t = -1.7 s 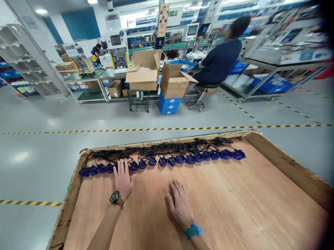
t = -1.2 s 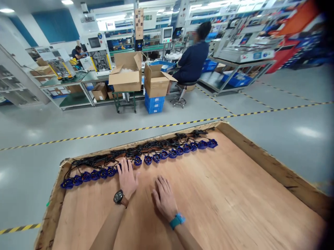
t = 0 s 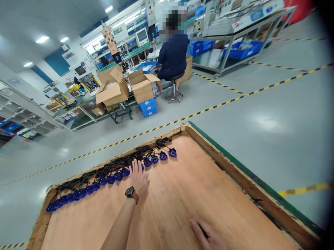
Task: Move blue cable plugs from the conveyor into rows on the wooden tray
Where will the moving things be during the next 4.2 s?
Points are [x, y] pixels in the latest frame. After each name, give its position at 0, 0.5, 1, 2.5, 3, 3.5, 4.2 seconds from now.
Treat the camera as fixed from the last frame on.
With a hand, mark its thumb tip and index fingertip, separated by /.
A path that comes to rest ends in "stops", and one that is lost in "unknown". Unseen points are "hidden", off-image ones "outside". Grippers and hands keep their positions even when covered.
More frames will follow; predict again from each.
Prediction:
left hand: [144, 173]/[138, 162] [161, 166]/[155, 154] [177, 158]/[175, 147] [142, 170]/[134, 162] [129, 179]/[121, 171] [117, 184]/[109, 176] [99, 194]/[94, 184]
right hand: [192, 223]/[188, 223] [192, 223]/[189, 229] [186, 168]/[184, 159] [146, 171]/[142, 162] [133, 178]/[128, 169] [120, 182]/[115, 171] [109, 189]/[103, 181]

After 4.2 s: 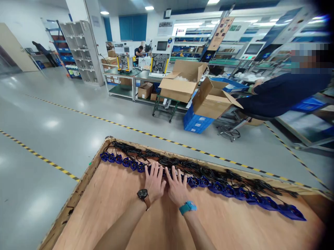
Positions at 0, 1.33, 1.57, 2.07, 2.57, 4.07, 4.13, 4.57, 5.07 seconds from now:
right hand: [171, 182]/[166, 169] outside outside unknown

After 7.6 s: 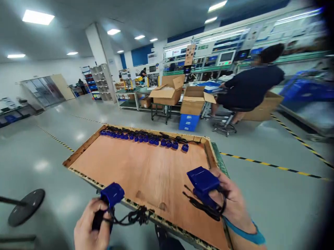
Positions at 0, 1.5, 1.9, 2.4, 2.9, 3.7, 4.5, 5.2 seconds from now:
pair of blue plugs with bundled black cables: [112, 196] [115, 157] stops
pair of blue plugs with bundled black cables: [204, 183] [163, 155] [155, 160] [156, 164] [172, 159] [196, 151] stops
left hand: [102, 211]/[104, 209] [157, 162]/[158, 160] [154, 167]/[155, 158] [152, 169]/[161, 166] [174, 166]/[175, 162] [208, 156]/[205, 149] [194, 150]/[192, 144] [209, 162]/[211, 153]
right hand: [210, 190]/[207, 185] [162, 157]/[163, 151] [167, 170]/[165, 160] [183, 189]/[177, 180] [194, 165]/[191, 163] [191, 142]/[187, 138] [202, 155]/[202, 148] [199, 138]/[198, 139]

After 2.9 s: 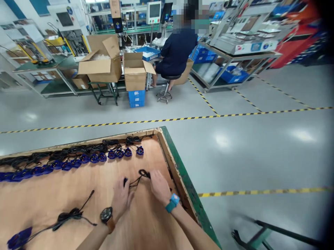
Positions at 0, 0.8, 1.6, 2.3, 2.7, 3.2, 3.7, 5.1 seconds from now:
pair of blue plugs with bundled black cables: [126, 183] [149, 153] [151, 152] [151, 152] [150, 154] [151, 153] [151, 154] [150, 150]
left hand: [130, 191]/[130, 182] [162, 155]/[157, 146] [147, 155]/[143, 147] [164, 163]/[163, 151] [162, 164]/[164, 154] [163, 164]/[165, 152] [163, 165]/[163, 153] [147, 157]/[141, 146]
right hand: [152, 179]/[148, 176] [141, 143]/[137, 138] [155, 158]/[153, 147] [148, 136]/[147, 137] [141, 136]/[144, 138] [151, 137]/[151, 139] [145, 141]/[139, 137] [159, 150]/[153, 141]

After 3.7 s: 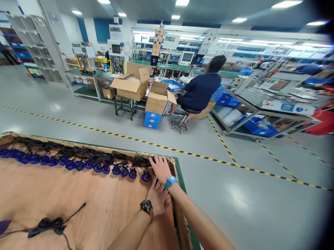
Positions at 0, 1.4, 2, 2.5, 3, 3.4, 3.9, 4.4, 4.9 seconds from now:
pair of blue plugs with bundled black cables: [4, 227] [4, 227] [4, 227] [4, 227] [4, 227] [4, 227] outside outside outside
left hand: [169, 201]/[171, 186] [152, 184]/[150, 169] [148, 186]/[148, 172] outside/[96, 236] outside outside [10, 230]/[22, 210] outside outside
right hand: [156, 165]/[150, 158] [168, 181]/[164, 168] [164, 185]/[163, 172] [141, 185]/[141, 172] [116, 182]/[126, 170] [61, 229]/[65, 212] [64, 207]/[68, 199] [9, 163]/[12, 162] [10, 164]/[11, 156]

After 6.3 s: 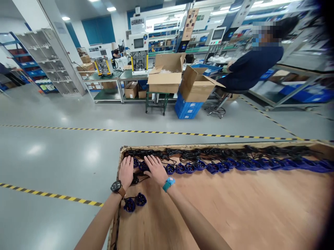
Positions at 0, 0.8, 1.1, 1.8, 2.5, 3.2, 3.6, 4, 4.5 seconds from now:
left hand: [131, 167]/[133, 158] [142, 166]/[141, 157] [143, 166]/[141, 156] [166, 170]/[162, 158] [184, 171]/[178, 158] [190, 169]/[185, 158] [202, 172]/[194, 159] [203, 168]/[196, 158] [202, 169]/[198, 159]
right hand: [144, 171]/[144, 157] [149, 168]/[146, 159] [149, 168]/[146, 158] [172, 173]/[170, 160] [192, 175]/[187, 158] [198, 173]/[194, 159] [207, 173]/[202, 156] [212, 166]/[207, 157] [212, 168]/[206, 158]

